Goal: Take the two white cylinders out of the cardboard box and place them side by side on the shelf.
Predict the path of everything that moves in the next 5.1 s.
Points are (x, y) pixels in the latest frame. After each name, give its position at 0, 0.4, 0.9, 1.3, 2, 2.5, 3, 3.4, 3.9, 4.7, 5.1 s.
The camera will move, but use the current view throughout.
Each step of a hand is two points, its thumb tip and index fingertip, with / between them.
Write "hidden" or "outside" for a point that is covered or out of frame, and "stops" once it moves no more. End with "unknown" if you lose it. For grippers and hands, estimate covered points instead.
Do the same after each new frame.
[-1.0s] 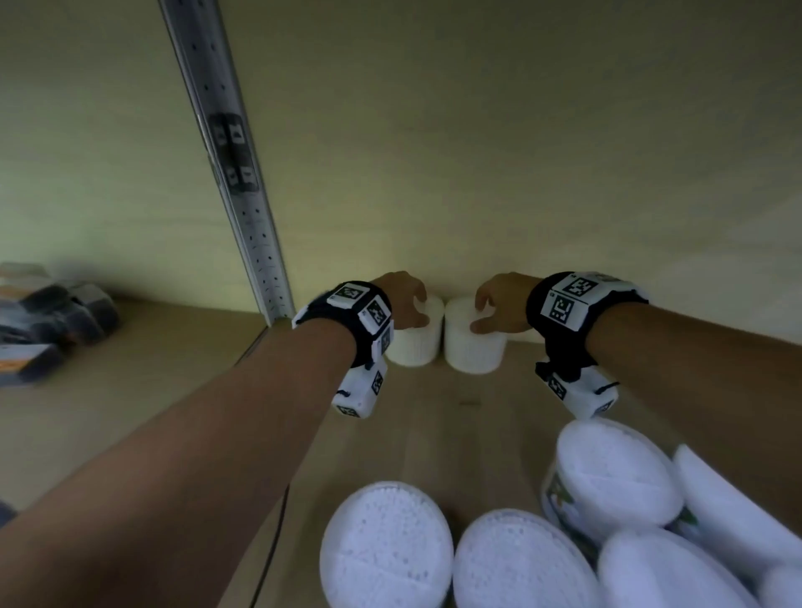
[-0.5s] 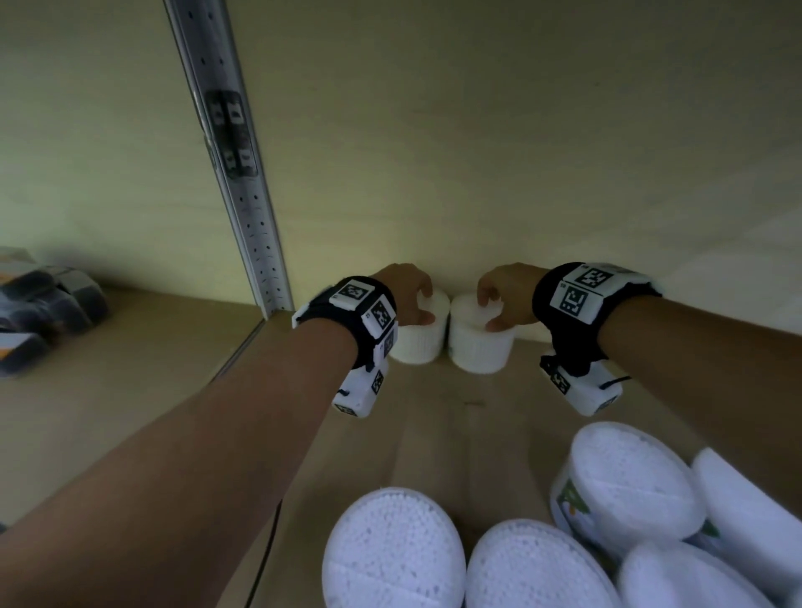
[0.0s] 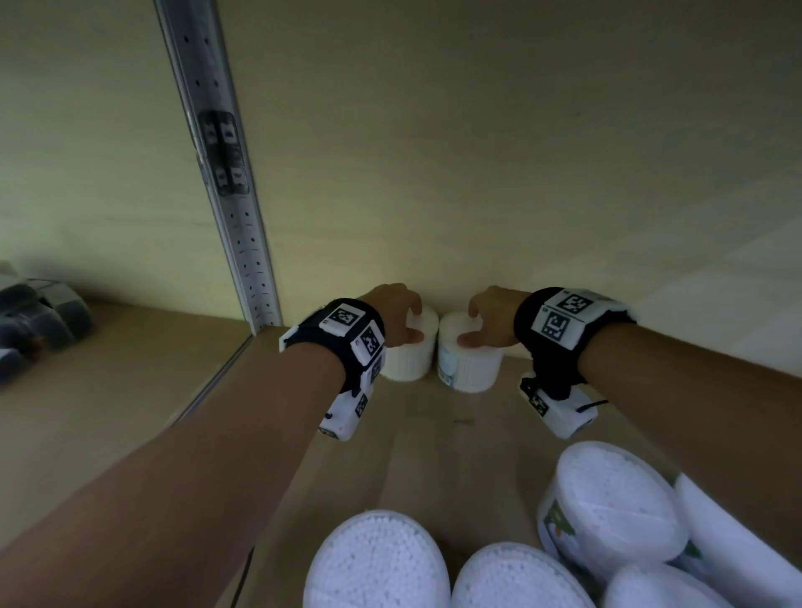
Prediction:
right hand: (454, 333)/(475, 314) (467, 342)/(464, 309) (455, 335)/(470, 306) (467, 344)/(463, 310) (456, 338)/(479, 318) (471, 342)/(463, 307) (468, 339)/(467, 305) stops

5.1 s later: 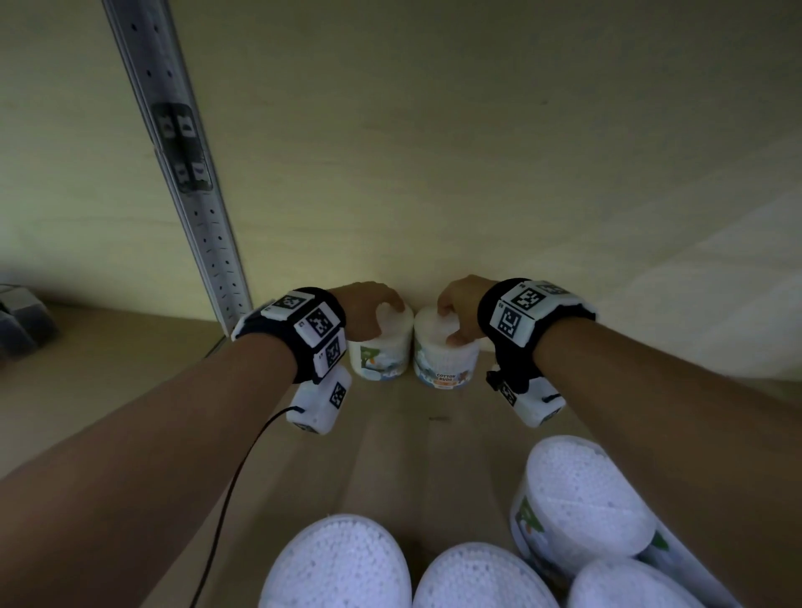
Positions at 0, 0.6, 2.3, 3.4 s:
white cylindrical tub with colorful label: (381, 345) (383, 345) (373, 409) (375, 496)
white cylindrical tub with colorful label: (445, 350) (445, 349) (452, 416) (470, 506)
left hand: (381, 323)/(399, 297) (399, 324)/(385, 300) (397, 391)/(392, 356) (407, 474)/(406, 416)
right hand: (439, 335)/(449, 309) (437, 333)/(447, 306) (457, 406)/(438, 358) (483, 494)/(502, 450)

